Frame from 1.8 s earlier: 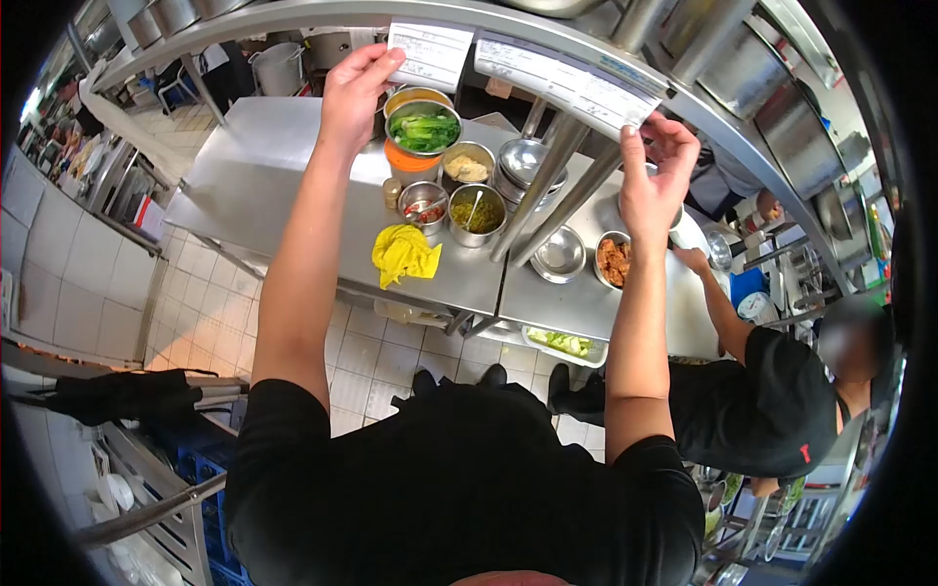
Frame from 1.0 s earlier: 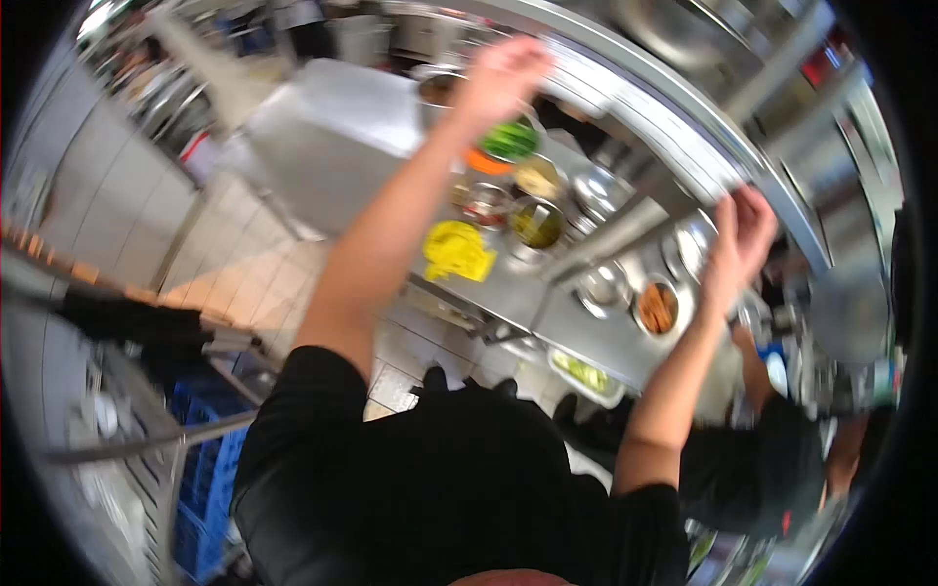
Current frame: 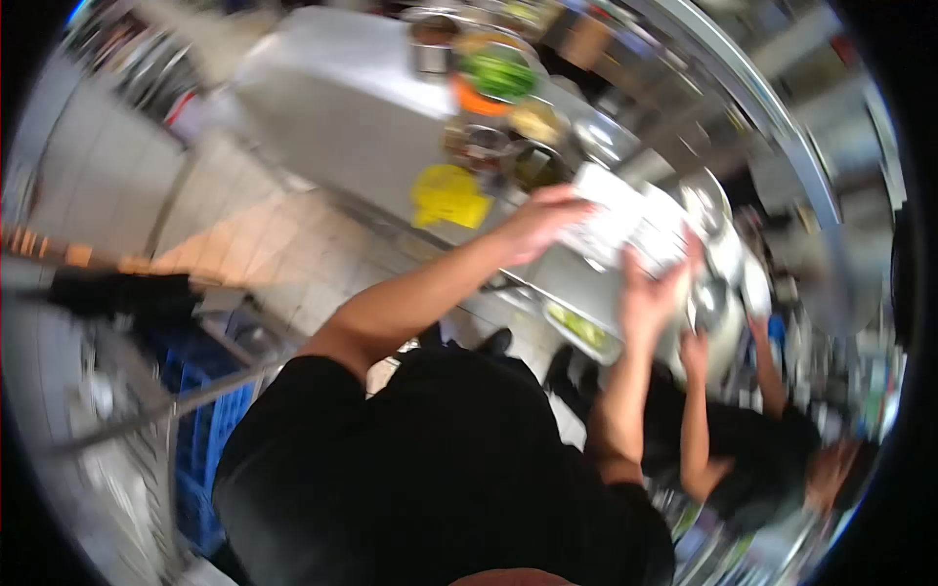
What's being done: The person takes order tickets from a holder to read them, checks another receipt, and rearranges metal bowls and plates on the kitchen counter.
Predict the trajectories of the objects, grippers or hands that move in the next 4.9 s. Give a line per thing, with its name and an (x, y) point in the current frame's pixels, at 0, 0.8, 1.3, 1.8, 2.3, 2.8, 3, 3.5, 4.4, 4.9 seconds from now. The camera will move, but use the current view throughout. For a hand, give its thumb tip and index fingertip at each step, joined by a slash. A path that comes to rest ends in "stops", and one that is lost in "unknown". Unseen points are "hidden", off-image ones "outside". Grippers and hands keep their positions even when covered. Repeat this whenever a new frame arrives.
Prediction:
white paper order tickets: (627, 223) (596, 366) (582, 470) (548, 530) (585, 544) (603, 550) (633, 521) (699, 464) (753, 390) (749, 398)
left hand: (589, 209)/(601, 203) (586, 371)/(594, 366) (577, 478)/(581, 474) (540, 542)/(540, 539) (394, 506)/(385, 507) (500, 517)/(504, 516) (529, 516)/(530, 516) (577, 451)/(574, 451) (629, 468)/(626, 465) (611, 461)/(607, 462)
right hand: (641, 255)/(689, 232) (601, 401)/(614, 377) (582, 496)/(589, 488) (551, 548)/(558, 543) (551, 577)/(555, 574) (618, 550)/(615, 550) (645, 523)/(644, 520) (701, 470)/(708, 462) (752, 398)/(761, 392) (774, 420)/(776, 416)

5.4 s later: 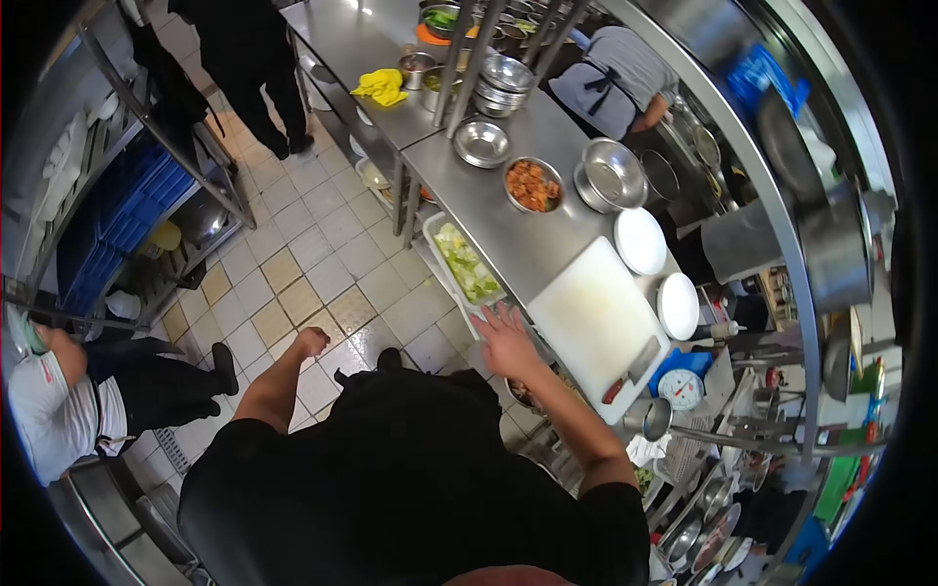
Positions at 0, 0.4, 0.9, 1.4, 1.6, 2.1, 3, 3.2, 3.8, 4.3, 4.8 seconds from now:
small white square dish: hidden hidden (365, 116) (365, 116) (364, 117) (427, 147) (649, 290) (657, 308) (643, 303) stops
left hand: (324, 349)/(327, 344) (287, 350)/(289, 344) (277, 242)/(279, 250) (263, 228)/(266, 231) (245, 257)/(245, 262) (262, 209)/(263, 215) (314, 228)/(315, 232) (345, 230)/(344, 234) (331, 262)/(328, 264) (333, 229)/(335, 229) (306, 160)/(309, 163)
right hand: (493, 344)/(479, 315) (386, 208)/(382, 201) (332, 143)/(334, 151) (371, 119)/(370, 129) (377, 119)/(376, 127) (359, 149)/(364, 148) (636, 310)/(625, 314) (638, 314)/(632, 309) (630, 311)/(613, 299) (609, 209)/(599, 205) (378, 102)/(376, 98)

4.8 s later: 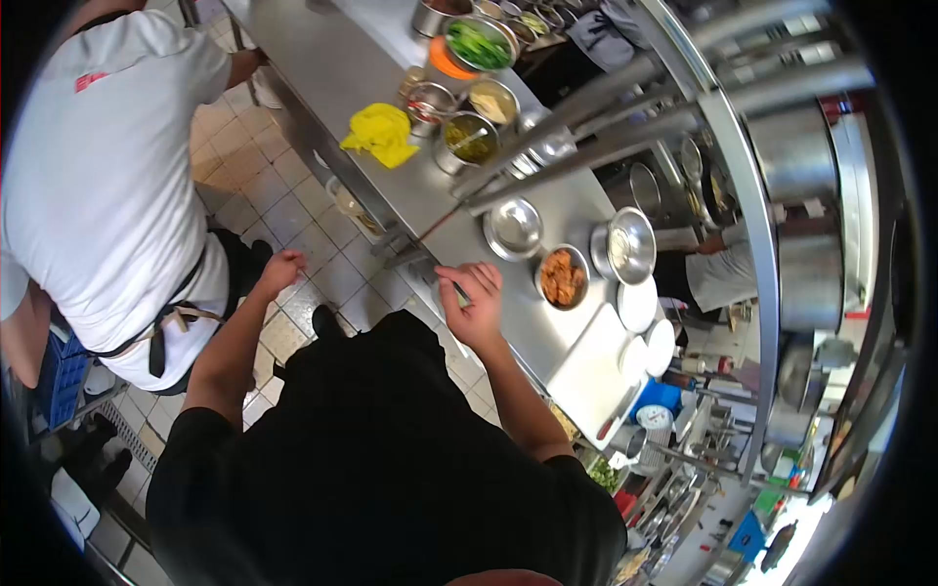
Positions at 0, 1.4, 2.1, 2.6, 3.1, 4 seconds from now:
small steel bowl: outside outside outside (584, 88) (554, 144) (554, 144)
left hand: (301, 262)/(305, 263) outside outside (548, 93)/(552, 81) (453, 255)/(460, 239) (621, 386)/(628, 371)
right hand: (449, 280)/(447, 274) (351, 369)/(345, 372) (341, 363)/(338, 368) (372, 398)/(367, 398) (372, 432)/(368, 428) (470, 496)/(462, 496)

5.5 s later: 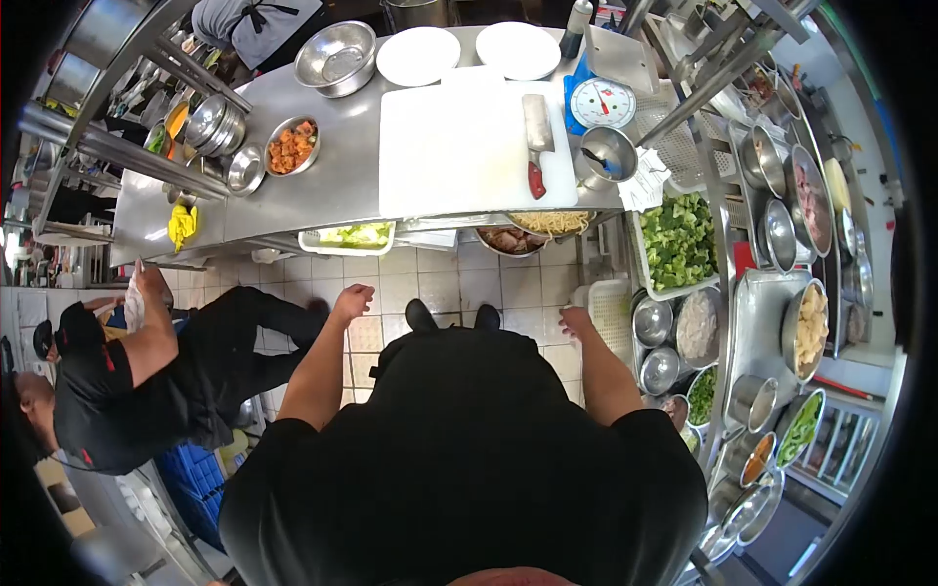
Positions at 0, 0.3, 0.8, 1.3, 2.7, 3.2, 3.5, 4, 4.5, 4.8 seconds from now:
left hand: (372, 291)/(372, 294) (354, 297)/(354, 302) (343, 319)/(345, 324) (349, 294)/(351, 299) (400, 377)/(403, 375) (390, 355)/(393, 351) (392, 340)/(391, 341) (390, 345)/(389, 346) (414, 367)/(413, 366) (419, 390)/(418, 391)
right hand: (559, 317)/(560, 317) (542, 319)/(545, 321) (517, 314)/(517, 317) (515, 344)/(519, 349) (559, 327)/(560, 331) (565, 345)/(564, 348) (560, 346)/(558, 350) (561, 344)/(560, 347) stops

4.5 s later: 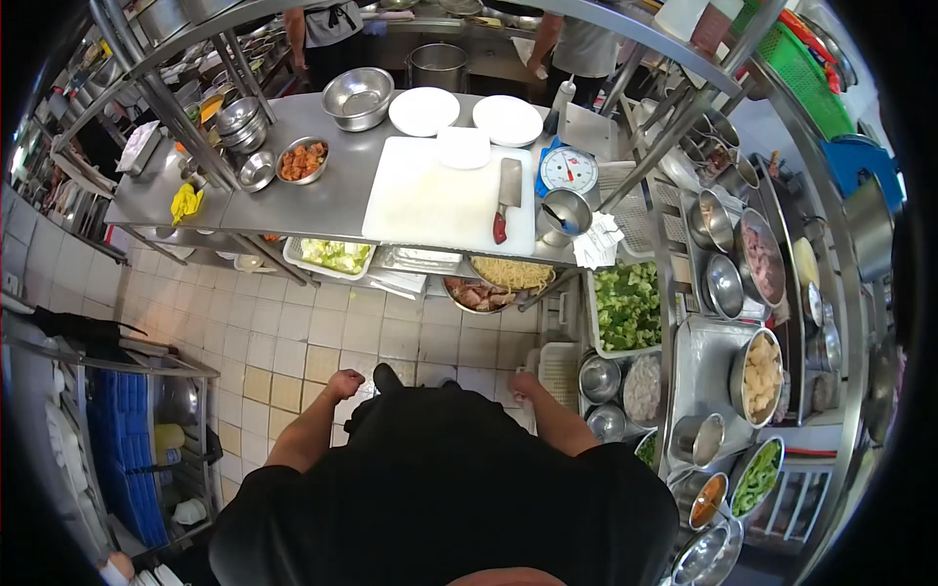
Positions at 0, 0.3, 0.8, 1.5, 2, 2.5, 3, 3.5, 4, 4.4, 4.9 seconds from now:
left hand: (362, 378)/(362, 380) (363, 402)/(362, 404) (349, 385)/(353, 386) (298, 373)/(300, 376) (281, 373)/(282, 378) (327, 318)/(324, 329) (339, 294)/(336, 303) (341, 306)/(340, 310) (332, 309)/(337, 309) (332, 308)/(330, 312) (311, 360)/(310, 362)
right hand: (511, 389)/(514, 390) (508, 384)/(510, 387) (502, 390)/(503, 394) (458, 400)/(459, 406) (426, 339)/(432, 341) (469, 309)/(473, 316) (474, 291)/(476, 296) (484, 295)/(485, 299) (481, 293)/(484, 297) (481, 322)/(481, 322) (443, 350)/(444, 356)

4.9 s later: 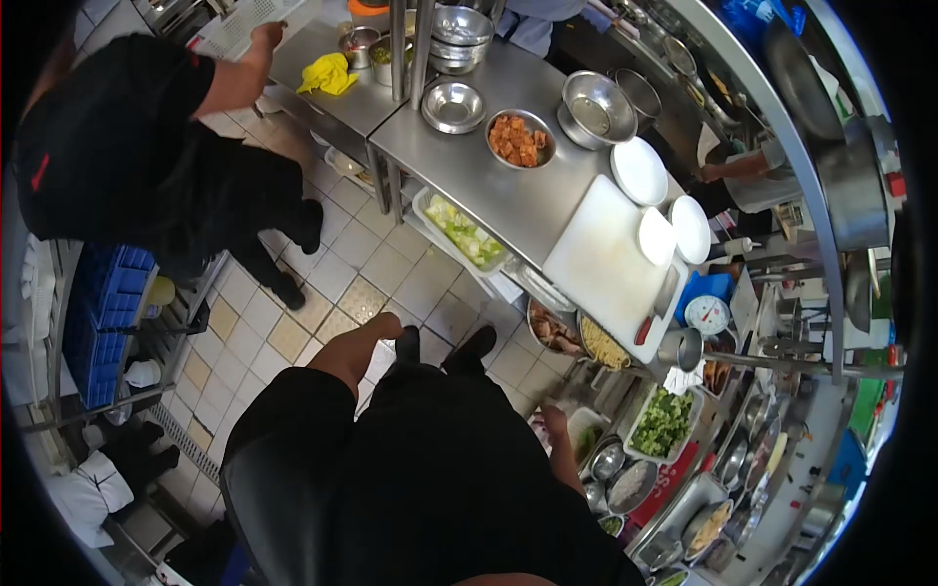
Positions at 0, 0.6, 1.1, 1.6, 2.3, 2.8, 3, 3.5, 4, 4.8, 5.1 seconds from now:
yellow cloth: (327, 75) (327, 75) (327, 75) (327, 75) (327, 75) (327, 75) (327, 75) (327, 75) (335, 75) (423, 143) (475, 185)
left hand: (395, 334)/(390, 332) (397, 337)/(390, 338) (387, 396)/(385, 391) (356, 403)/(355, 396) (338, 403)/(340, 397) (339, 384)/(339, 381) (334, 386)/(330, 384) (327, 272)/(323, 268) (328, 55)/(315, 48) (419, 146)/(424, 131) (473, 193)/(483, 182)
right hand: (544, 405)/(540, 408) (526, 446)/(523, 445) (525, 441)/(525, 436) (503, 446)/(502, 443) (505, 443)/(504, 442) (485, 450)/(486, 447) (499, 442)/(495, 442) (516, 414)/(518, 419) (478, 363)/(476, 367) (476, 341)/(473, 343) (474, 390)/(475, 387)

